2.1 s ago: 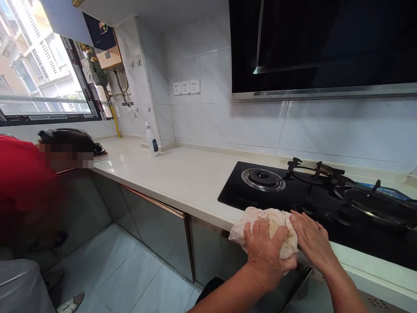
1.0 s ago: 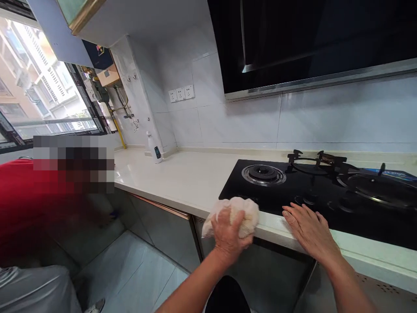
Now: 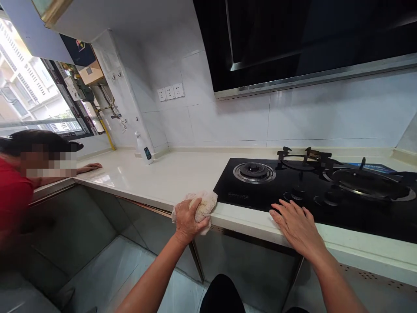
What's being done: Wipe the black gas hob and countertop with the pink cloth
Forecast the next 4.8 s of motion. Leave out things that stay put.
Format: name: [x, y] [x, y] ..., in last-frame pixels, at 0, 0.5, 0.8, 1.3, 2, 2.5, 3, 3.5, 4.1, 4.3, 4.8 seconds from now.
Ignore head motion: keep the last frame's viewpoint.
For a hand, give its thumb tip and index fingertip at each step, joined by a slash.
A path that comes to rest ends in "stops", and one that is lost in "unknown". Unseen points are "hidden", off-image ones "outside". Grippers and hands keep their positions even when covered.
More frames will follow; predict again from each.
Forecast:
pink cloth: [197, 210] [235, 218] [258, 224] [249, 224] [246, 223] [319, 247] [316, 245] [245, 222] [367, 266] [379, 259] [324, 227]
left hand: [206, 215]/[201, 200] [254, 233]/[247, 212] [285, 246]/[276, 219] [273, 242]/[269, 216] [219, 216]/[225, 213] stops
right hand: [274, 215]/[272, 207] [276, 215]/[274, 206] [285, 210]/[279, 204] [261, 218]/[257, 207] [236, 227]/[236, 211] [324, 252]/[323, 233] [314, 250]/[315, 232] [244, 230]/[243, 215] [385, 271]/[368, 251] [390, 245]/[383, 228] [312, 210]/[318, 207]

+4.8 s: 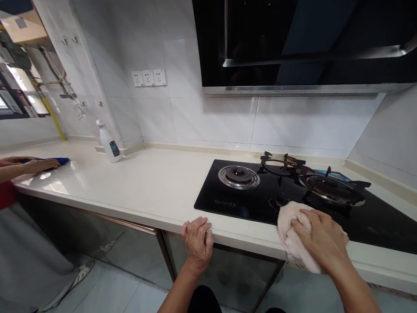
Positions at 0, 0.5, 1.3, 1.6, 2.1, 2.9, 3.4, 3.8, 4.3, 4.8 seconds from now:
pink cloth: [304, 235] [220, 221] [287, 232] [275, 228] [246, 202] [234, 210] [274, 233] [309, 238] [275, 232] [253, 236]
right hand: [296, 219]/[298, 213] [216, 217]/[211, 206] [283, 217]/[282, 210] [267, 213]/[267, 207] [241, 191]/[241, 188] [234, 202]/[228, 197] [277, 226]/[266, 216] [312, 225]/[303, 218] [272, 224]/[268, 215] [256, 229]/[250, 219]

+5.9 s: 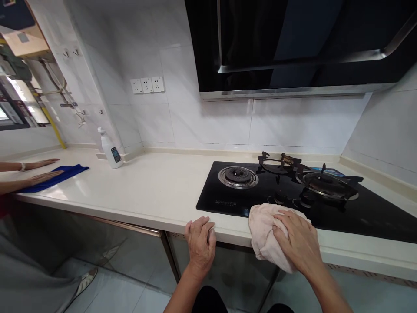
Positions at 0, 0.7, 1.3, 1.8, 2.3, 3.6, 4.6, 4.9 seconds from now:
pink cloth: [276, 234] [273, 236] [335, 242] [236, 233] [328, 253] [251, 211] [230, 206] [237, 207]
left hand: [209, 229]/[214, 225] [220, 228]/[225, 223] [220, 226]/[225, 222] [214, 231]/[220, 224] [218, 228]/[223, 225] [219, 229]/[224, 225] [234, 208]/[234, 196] [249, 219]/[246, 200]
right hand: [277, 226]/[273, 218] [278, 228]/[271, 218] [339, 236]/[337, 229] [229, 240]/[228, 224] [339, 258]/[327, 240] [245, 199]/[242, 195] [262, 216]/[259, 207] [263, 217]/[259, 207]

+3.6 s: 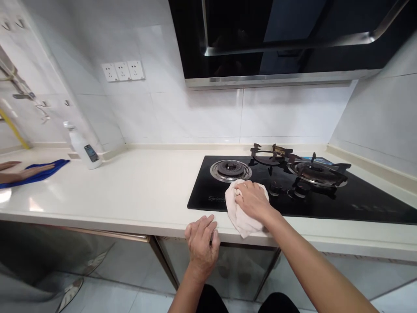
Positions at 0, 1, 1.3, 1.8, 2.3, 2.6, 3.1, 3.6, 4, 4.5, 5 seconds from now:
pink cloth: [245, 206] [224, 203] [231, 203] [247, 202] [227, 185] [197, 188] [210, 201] [253, 211] [196, 203] [239, 217] [262, 227]
left hand: [212, 230]/[218, 225] [228, 205]/[227, 191] [244, 215]/[240, 196] [264, 206]/[256, 189] [239, 187]/[231, 174] [203, 185]/[197, 178] [218, 203]/[211, 194] [266, 220]/[258, 200] [199, 205]/[196, 194] [252, 226]/[243, 209] [272, 253]/[262, 224]
right hand: [239, 195]/[236, 190] [257, 211]/[254, 201] [258, 211]/[253, 201] [268, 207]/[259, 198] [266, 207]/[258, 199] [266, 207]/[258, 198] [265, 208]/[257, 199] [270, 206]/[262, 200] [264, 206]/[259, 200] [267, 204]/[258, 195] [271, 202]/[262, 195]

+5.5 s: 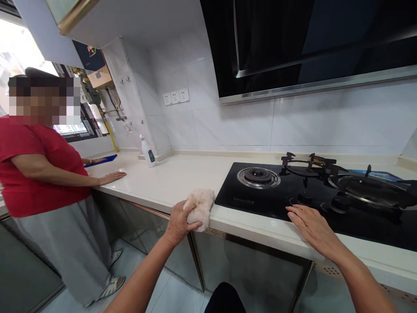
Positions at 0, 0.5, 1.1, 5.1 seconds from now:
pink cloth: [199, 209] [216, 216] [197, 206] [273, 204]
left hand: [202, 221]/[196, 207] [221, 223]/[213, 212] [195, 207]/[195, 198] [284, 213]/[283, 196]
right hand: [291, 216]/[284, 210] [285, 220]/[284, 212] [285, 224]/[284, 212] [291, 220]/[289, 207]

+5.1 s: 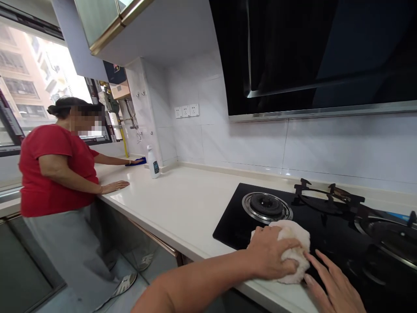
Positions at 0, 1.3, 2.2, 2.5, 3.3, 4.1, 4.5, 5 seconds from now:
pink cloth: [284, 250] [255, 260] [190, 239] [177, 230] [246, 273] [241, 273] [276, 293] [203, 249]
left hand: [298, 268]/[298, 241] [267, 275]/[263, 248] [193, 241]/[193, 226] [180, 230]/[178, 221] [242, 304]/[238, 273] [252, 302]/[244, 273] outside/[276, 299] [200, 271]/[199, 250]
right hand: [308, 279]/[305, 256] [304, 279]/[301, 263] stops

